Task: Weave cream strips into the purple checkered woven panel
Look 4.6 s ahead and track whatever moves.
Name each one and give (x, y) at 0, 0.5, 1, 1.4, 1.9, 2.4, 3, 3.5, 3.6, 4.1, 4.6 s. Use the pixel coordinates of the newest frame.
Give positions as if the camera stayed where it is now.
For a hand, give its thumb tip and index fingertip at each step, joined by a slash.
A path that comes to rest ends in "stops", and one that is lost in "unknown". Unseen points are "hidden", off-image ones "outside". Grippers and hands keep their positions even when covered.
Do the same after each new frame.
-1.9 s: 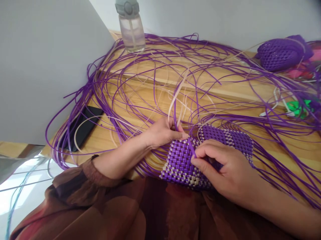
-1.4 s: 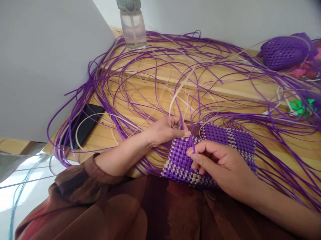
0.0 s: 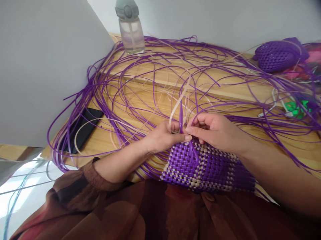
purple and cream checkered woven panel: (208, 163) (208, 161) (208, 163) (207, 166) (206, 167) (206, 170) (206, 175) (206, 174) (206, 172) (208, 169) (207, 167)
long cream plastic strip: (177, 104) (175, 106) (173, 105) (175, 103) (195, 106) (187, 107) (191, 112) (191, 113) (185, 113) (202, 119) (188, 115)
long purple plastic strip: (193, 147) (193, 107) (195, 110) (197, 107) hidden hidden hidden hidden hidden hidden hidden
long purple plastic strip: (181, 117) (184, 117) (181, 118) (181, 117) (181, 119) (179, 123) (182, 130) (186, 132) (185, 132) (186, 131) (184, 139)
left hand: (196, 139)/(189, 140) (197, 135)/(192, 140) (195, 137)/(188, 139) (188, 149)/(184, 141) (188, 149)/(183, 139) (187, 148)/(177, 144) (188, 146)/(182, 143) (196, 148)/(188, 142) (195, 148)/(188, 141) (194, 145)/(190, 140) (194, 145)/(196, 136)
right hand: (185, 130)/(190, 135) (192, 88)/(198, 93) (195, 92)/(199, 98) (191, 129)/(192, 133) (185, 126)/(191, 130) (195, 135)/(189, 133) (185, 133)/(186, 135) (189, 129)/(186, 130) (183, 128)/(186, 131) (189, 130)/(192, 134) (178, 122)/(188, 125)

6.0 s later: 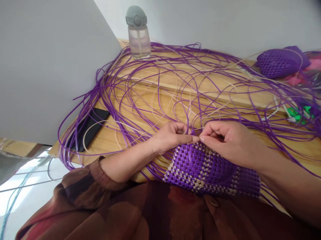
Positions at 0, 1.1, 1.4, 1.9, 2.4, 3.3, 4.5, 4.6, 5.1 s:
long cream plastic strip: (200, 137) (208, 140) (197, 134) (199, 138) (197, 137) (196, 137) (185, 128) (185, 128) (182, 129)
long purple plastic strip: (190, 145) (187, 125) (188, 121) (186, 123) (188, 122) (188, 121) (184, 117) (184, 117) hidden
left hand: (202, 141)/(190, 139) (198, 140)/(187, 141) (199, 133)/(192, 140) (199, 140)/(188, 139) (199, 142)/(190, 139) (201, 143)/(189, 140) (196, 142)/(189, 140) (195, 142)/(189, 140) unknown
right hand: (201, 139)/(205, 143) (213, 167)/(213, 173) (199, 133)/(203, 138) (208, 136)/(205, 135) (201, 139)/(200, 141) (198, 136)/(198, 138) (188, 129)/(189, 133) (187, 129)/(188, 133) (176, 121)/(182, 131)

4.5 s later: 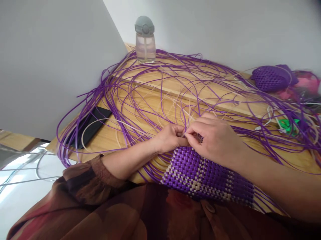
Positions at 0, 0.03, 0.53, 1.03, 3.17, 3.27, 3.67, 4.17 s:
purple and cream checkered woven panel: (208, 173) (207, 174) (208, 172) (209, 170) (210, 170) (209, 170) (211, 168) (213, 165)
long cream plastic strip: (186, 131) (185, 131) (183, 132) (199, 85) (191, 86) (185, 129) (169, 128) (159, 114)
long purple plastic strip: (185, 121) (184, 121) hidden hidden (193, 125) (192, 128) hidden hidden
right hand: (189, 133)/(189, 137) (187, 132)/(188, 136) (179, 123)/(183, 134) (214, 5)/(179, 55) unknown

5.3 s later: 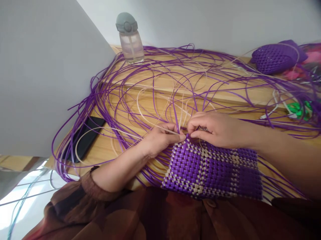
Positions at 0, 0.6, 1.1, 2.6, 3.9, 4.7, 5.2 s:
long cream plastic strip: (150, 123) (154, 116) (168, 143) (152, 126) (146, 122) (148, 119) (146, 121)
long purple plastic strip: (189, 137) hidden hidden (186, 142) (191, 155) (188, 152) (186, 152)
left hand: (192, 137)/(183, 138) (188, 136)/(182, 139) (168, 140)/(168, 150) (189, 140)/(180, 138) (188, 142)/(179, 142) (192, 143)/(184, 146) (191, 142)/(183, 144)
right hand: (192, 134)/(194, 138) (184, 137)/(189, 140) (183, 142)/(188, 144) (190, 143)/(189, 143) (196, 160)/(198, 162) (188, 159)/(192, 166) (182, 158)/(189, 165)

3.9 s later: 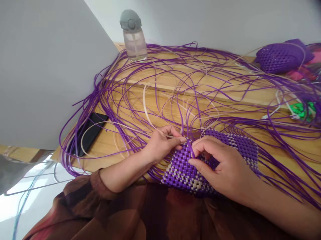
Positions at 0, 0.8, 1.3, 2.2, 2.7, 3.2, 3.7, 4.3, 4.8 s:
purple and cream checkered woven panel: (211, 163) (212, 164) (213, 165) (214, 164) (213, 163) (212, 171) (223, 182) (228, 182) (229, 196)
long cream plastic strip: (148, 119) (150, 116) (148, 118) (145, 121) (145, 116) (152, 115) (173, 115) (194, 110) (179, 134)
long purple plastic strip: (192, 151) (189, 148) (186, 149) (192, 115) (190, 115) hidden hidden hidden hidden
left hand: (189, 140)/(180, 140) (192, 140)/(184, 143) (192, 140)/(184, 141) (193, 139)/(185, 143) (194, 138)/(183, 142) (192, 142)/(182, 144) (196, 144)/(188, 147) (200, 139)/(195, 141) (200, 163)/(190, 166)
right hand: (196, 157)/(198, 159) (188, 156)/(192, 162) (183, 155)/(189, 162) (193, 98)/(197, 102) (193, 93)/(198, 95) (213, 170)/(211, 150) (224, 207)/(223, 172) (223, 206)/(228, 168) (222, 217)/(226, 191)

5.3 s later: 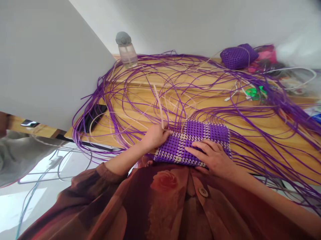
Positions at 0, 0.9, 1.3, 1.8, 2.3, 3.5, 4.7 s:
purple and cream checkered woven panel: (193, 145) (194, 134) (193, 134) (195, 137) (195, 138) (195, 137) (190, 138)
long cream plastic strip: (160, 107) (142, 114) (142, 116) (175, 109) (189, 114) (178, 116) (164, 111)
right hand: (198, 162)/(188, 149) (193, 143)/(189, 140) (175, 131)/(171, 127) unknown

